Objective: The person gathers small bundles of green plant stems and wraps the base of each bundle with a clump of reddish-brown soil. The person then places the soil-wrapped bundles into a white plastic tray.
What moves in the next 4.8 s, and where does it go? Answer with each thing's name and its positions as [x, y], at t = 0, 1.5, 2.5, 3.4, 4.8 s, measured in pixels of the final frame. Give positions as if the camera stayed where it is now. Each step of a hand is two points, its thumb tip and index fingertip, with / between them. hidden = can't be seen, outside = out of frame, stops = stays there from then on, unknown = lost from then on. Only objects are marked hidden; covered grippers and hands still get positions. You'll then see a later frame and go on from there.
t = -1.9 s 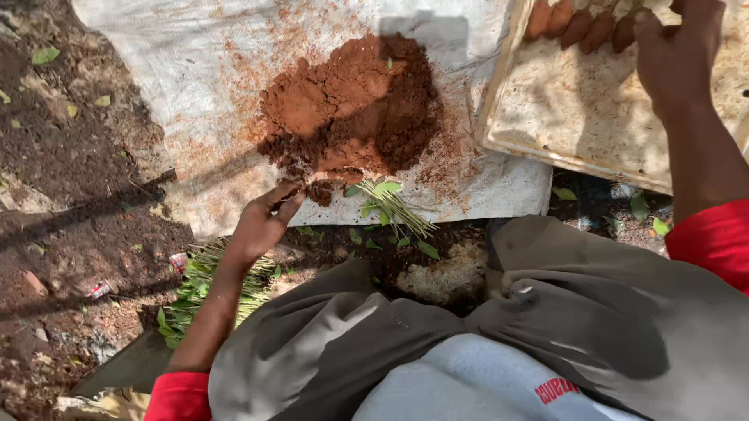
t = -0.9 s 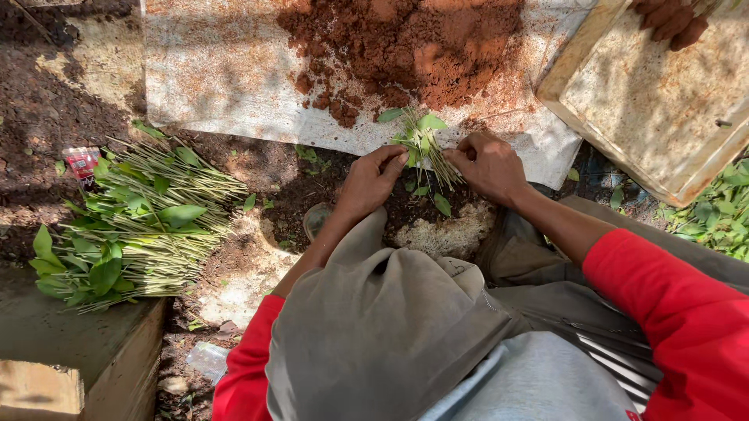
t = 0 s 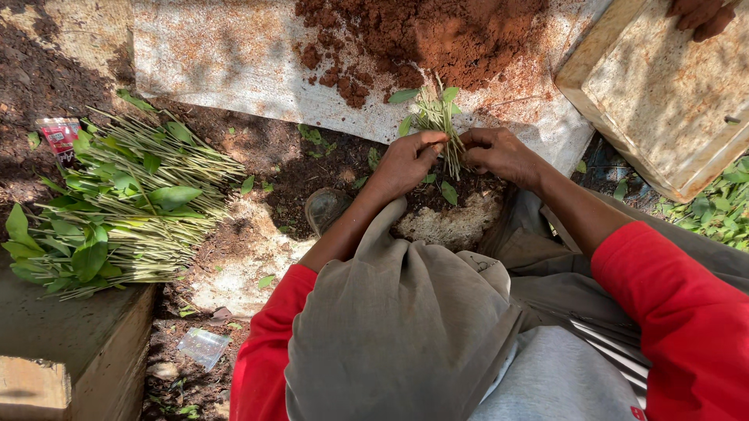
small bundle of green stems: [442, 123] [442, 124] [440, 117] [367, 92] [247, 85]
left hand: [434, 143]/[443, 131] [429, 144]/[437, 137] [453, 134]/[459, 127] [365, 92]/[377, 68] [264, 100]/[281, 103]
right hand: [454, 154]/[456, 147] [439, 144]/[456, 143] [467, 135]/[465, 155] [403, 63]/[385, 66] [287, 14]/outside

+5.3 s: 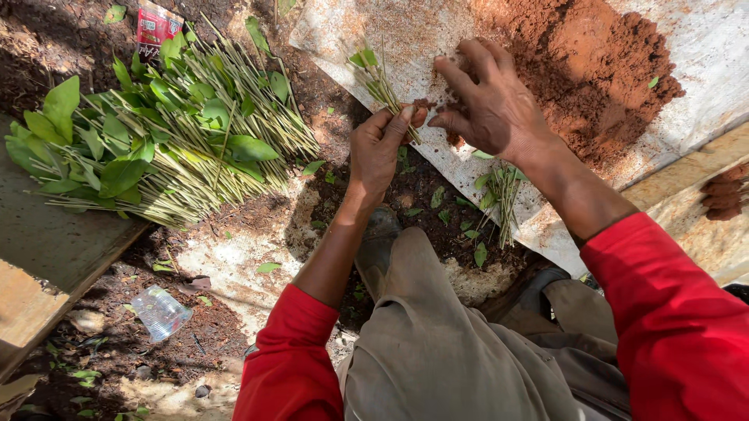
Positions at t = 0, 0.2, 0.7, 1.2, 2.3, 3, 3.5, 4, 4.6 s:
small bundle of green stems: [384, 94] [382, 96] [378, 99] [355, 100] [388, 94] [423, 80] [426, 83] [416, 84] [425, 67]
left hand: [410, 113]/[418, 120] [408, 114]/[417, 115] [401, 117]/[409, 124] [380, 115]/[391, 109] [411, 111]/[425, 114] [443, 105]/[455, 97] [450, 97]/[459, 87] [441, 104]/[448, 95] [449, 91]/[449, 79]
right hand: [432, 113]/[438, 69] [454, 103]/[435, 81] [473, 96]/[459, 73] [420, 115]/[412, 107] [454, 108]/[449, 91] [464, 114]/[457, 81] [463, 119]/[462, 78] [463, 116]/[454, 88] [456, 117]/[460, 71]

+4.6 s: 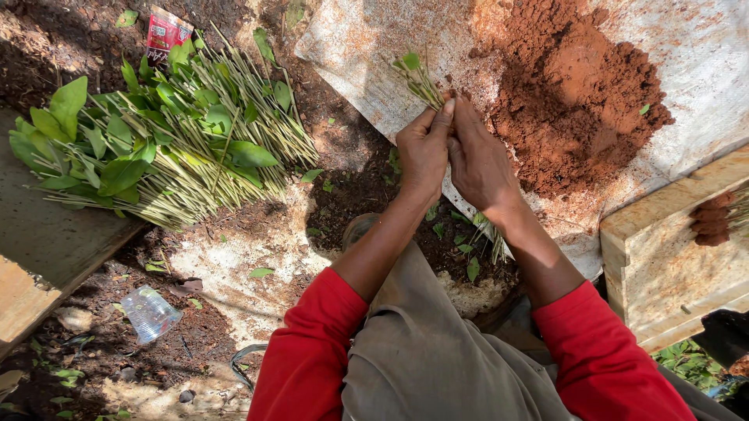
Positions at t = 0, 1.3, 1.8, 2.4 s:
small bundle of green stems: [424, 85] [559, 28] [529, 35] [554, 22]
clump of reddish-brown soil: hidden [504, 97] [505, 108] [521, 86]
left hand: [446, 109]/[447, 98] [447, 123]/[442, 87] [447, 123]/[449, 97] [484, 123]/[481, 126]
right hand: [451, 135]/[456, 92] [519, 45]/[509, 74] [517, 65]/[510, 76] [561, 52]/[518, 59]

